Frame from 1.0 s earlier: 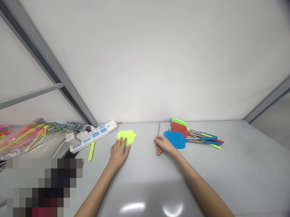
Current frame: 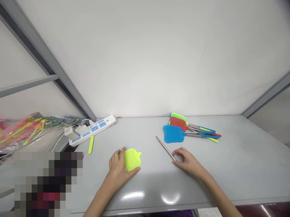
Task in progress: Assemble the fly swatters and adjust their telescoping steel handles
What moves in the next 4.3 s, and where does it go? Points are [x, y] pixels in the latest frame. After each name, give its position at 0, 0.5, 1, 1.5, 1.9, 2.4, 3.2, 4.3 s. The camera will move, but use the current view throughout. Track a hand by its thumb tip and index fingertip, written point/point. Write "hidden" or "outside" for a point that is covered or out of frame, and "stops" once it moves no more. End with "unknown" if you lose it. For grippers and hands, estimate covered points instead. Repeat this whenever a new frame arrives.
neon yellow swatter head: [132, 160] [143, 159] [143, 161] [144, 163] [146, 167] [145, 166] [132, 174] [129, 159]
telescoping steel rod: [166, 149] [176, 159] [172, 151] [171, 154] [171, 154] [169, 155] [168, 165] [166, 165]
left hand: [137, 166]/[127, 147] [146, 166]/[141, 148] [147, 171]/[143, 149] [148, 173]/[144, 150] [150, 179]/[147, 153] [148, 177]/[147, 152] [134, 164]/[137, 164] [125, 148]/[125, 143]
right hand: [176, 161]/[174, 155] [187, 163]/[184, 157] [187, 151]/[183, 153] [186, 151]/[182, 152] [182, 147]/[180, 150] [178, 150]/[179, 156] [177, 165]/[175, 169] [174, 164]/[170, 172]

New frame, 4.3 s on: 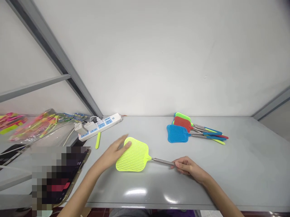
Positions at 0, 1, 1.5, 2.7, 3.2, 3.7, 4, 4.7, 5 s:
neon yellow swatter head: [133, 155] [162, 119] [183, 96] [181, 116] [172, 122] [161, 118] [159, 117] [150, 126] [124, 127]
telescoping steel rod: [169, 163] [179, 150] [176, 143] [165, 149] [165, 155] [158, 153] [157, 152] [163, 158] [148, 140]
neon yellow handle grip: [98, 140] [119, 142] [148, 171] [152, 176] [160, 182] [153, 176] [152, 174] [171, 180] [169, 151]
left hand: [129, 144]/[129, 140] [119, 147]/[117, 136] [153, 167]/[155, 158] [158, 162]/[161, 171] [161, 164]/[165, 178] [153, 162]/[158, 177] [152, 161]/[157, 175] [169, 167]/[171, 157] [158, 145]/[159, 143]
right hand: [177, 163]/[173, 170] [183, 154]/[179, 159] [175, 150]/[173, 150] [158, 160]/[156, 161] [169, 129]/[171, 140] [160, 127]/[162, 141] [159, 126]/[160, 140] [160, 133]/[151, 145] [167, 137]/[156, 146]

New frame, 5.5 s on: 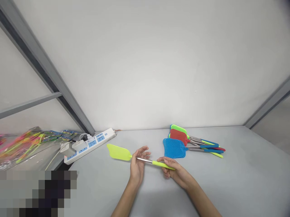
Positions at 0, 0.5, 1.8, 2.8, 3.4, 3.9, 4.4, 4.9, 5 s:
neon yellow swatter head: [119, 153] [119, 163] [139, 167] [129, 161] [127, 159] [120, 164] [125, 163] [125, 162] [123, 161]
telescoping steel rod: [143, 160] [148, 159] [167, 166] [165, 160] [162, 163] [157, 166] [160, 164] [160, 161] [160, 160]
neon yellow handle grip: [164, 165] [168, 158] [189, 167] [193, 160] [191, 167] [187, 169] [190, 166] [190, 161] [190, 160]
left hand: [140, 150]/[147, 147] [135, 156]/[141, 145] [159, 161]/[160, 173] [149, 154]/[145, 166] [141, 154]/[147, 162] [156, 159]/[157, 171] [156, 157]/[158, 169] [154, 156]/[154, 168] [153, 154]/[151, 167]
right hand: [166, 159]/[159, 160] [173, 153]/[165, 155] [159, 163]/[165, 167] [165, 157]/[171, 162] [161, 160]/[163, 163] [158, 164]/[161, 169] [159, 161]/[163, 165] [160, 159]/[165, 162] [161, 158]/[166, 162]

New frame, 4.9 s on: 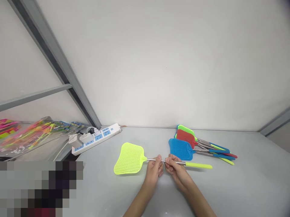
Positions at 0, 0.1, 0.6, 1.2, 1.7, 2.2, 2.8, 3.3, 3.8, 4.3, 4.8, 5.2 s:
neon yellow swatter head: [130, 159] [128, 158] [125, 156] [123, 155] [125, 153] [123, 156] [108, 171] [111, 167] [108, 165] [106, 163] [103, 162] [106, 167]
telescoping steel rod: [166, 162] [166, 161] [166, 160] [165, 158] [167, 158] [166, 161] [156, 167] [156, 166] [156, 165] [156, 164] [157, 163] [159, 164]
neon yellow handle grip: [199, 165] [200, 164] [203, 164] [205, 164] [206, 165] [205, 168] [195, 168] [197, 169] [201, 168] [204, 168] [208, 167] [209, 166]
left hand: [160, 155]/[159, 167] [159, 154]/[157, 166] [156, 152]/[152, 164] [154, 152]/[150, 163] [154, 151]/[150, 162] [154, 154]/[152, 166] [163, 161]/[166, 175] [162, 162]/[159, 174] [159, 160]/[156, 172] [156, 160]/[151, 171] [152, 159]/[147, 169] [155, 160]/[151, 169]
right hand: [166, 159]/[171, 163] [167, 159]/[172, 163] [171, 158]/[177, 162] [173, 157]/[178, 162] [174, 156]/[179, 162] [174, 160]/[178, 165] [167, 164]/[170, 172] [166, 165]/[170, 168] [169, 163]/[173, 167] [172, 162]/[176, 167] [176, 162]/[181, 167] [177, 161]/[181, 166]

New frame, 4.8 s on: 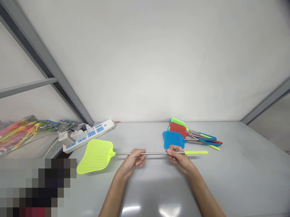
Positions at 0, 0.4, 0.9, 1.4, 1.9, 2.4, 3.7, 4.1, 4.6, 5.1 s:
neon yellow swatter head: [97, 156] [100, 161] [94, 160] [92, 165] [91, 164] [88, 164] [93, 155] [91, 154] [93, 153] [95, 152]
telescoping steel rod: [150, 154] [152, 155] [148, 156] [148, 158] [146, 159] [143, 160] [146, 157] stops
neon yellow handle grip: [196, 153] [197, 152] [194, 153] [194, 153] [193, 156] [191, 158] [193, 160] stops
left hand: [146, 150]/[141, 160] [149, 151]/[145, 159] [152, 150]/[148, 162] [154, 151]/[155, 169] [155, 153]/[155, 167] [155, 153]/[158, 168] [159, 155]/[163, 166] [159, 155]/[164, 165] [157, 153]/[161, 165] [156, 152]/[159, 163]
right hand: [168, 151]/[173, 155] [169, 150]/[172, 154] [169, 147]/[166, 159] [168, 150]/[166, 166] [163, 154]/[164, 166] [160, 156]/[161, 169] [162, 154]/[165, 166] [161, 154]/[166, 164] stops

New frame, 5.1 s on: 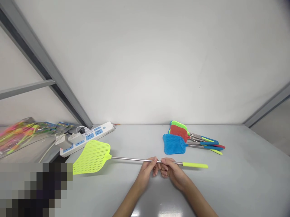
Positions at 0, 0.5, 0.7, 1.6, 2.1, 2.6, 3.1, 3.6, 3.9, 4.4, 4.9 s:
neon yellow swatter head: [92, 157] [92, 158] [91, 159] [93, 159] [92, 157] [92, 155] [93, 155] [91, 153] [88, 151] [84, 151] [85, 148]
telescoping steel rod: [147, 161] [148, 161] [148, 161] [149, 161] [147, 160] [148, 160] [149, 158] [149, 156] stops
neon yellow handle grip: [195, 165] [195, 165] [195, 165] [196, 165] [195, 165] [195, 165] [195, 162] [198, 161] [200, 160] [201, 160] [200, 165]
left hand: [157, 158]/[160, 169] [157, 158]/[160, 170] [157, 158]/[159, 170] [156, 157]/[161, 171] [156, 156]/[158, 170] [156, 155]/[157, 169] [156, 154]/[156, 168] [153, 152]/[151, 164] [149, 150]/[146, 163] [146, 150]/[142, 162] [144, 150]/[141, 164]
right hand: [162, 159]/[168, 169] [163, 159]/[168, 170] [163, 159]/[168, 170] [162, 159]/[168, 170] [162, 158]/[167, 169] [162, 158]/[167, 168] [163, 156]/[170, 165] [166, 154]/[173, 163] [169, 154]/[176, 163] [169, 154]/[177, 162] [168, 155]/[174, 165]

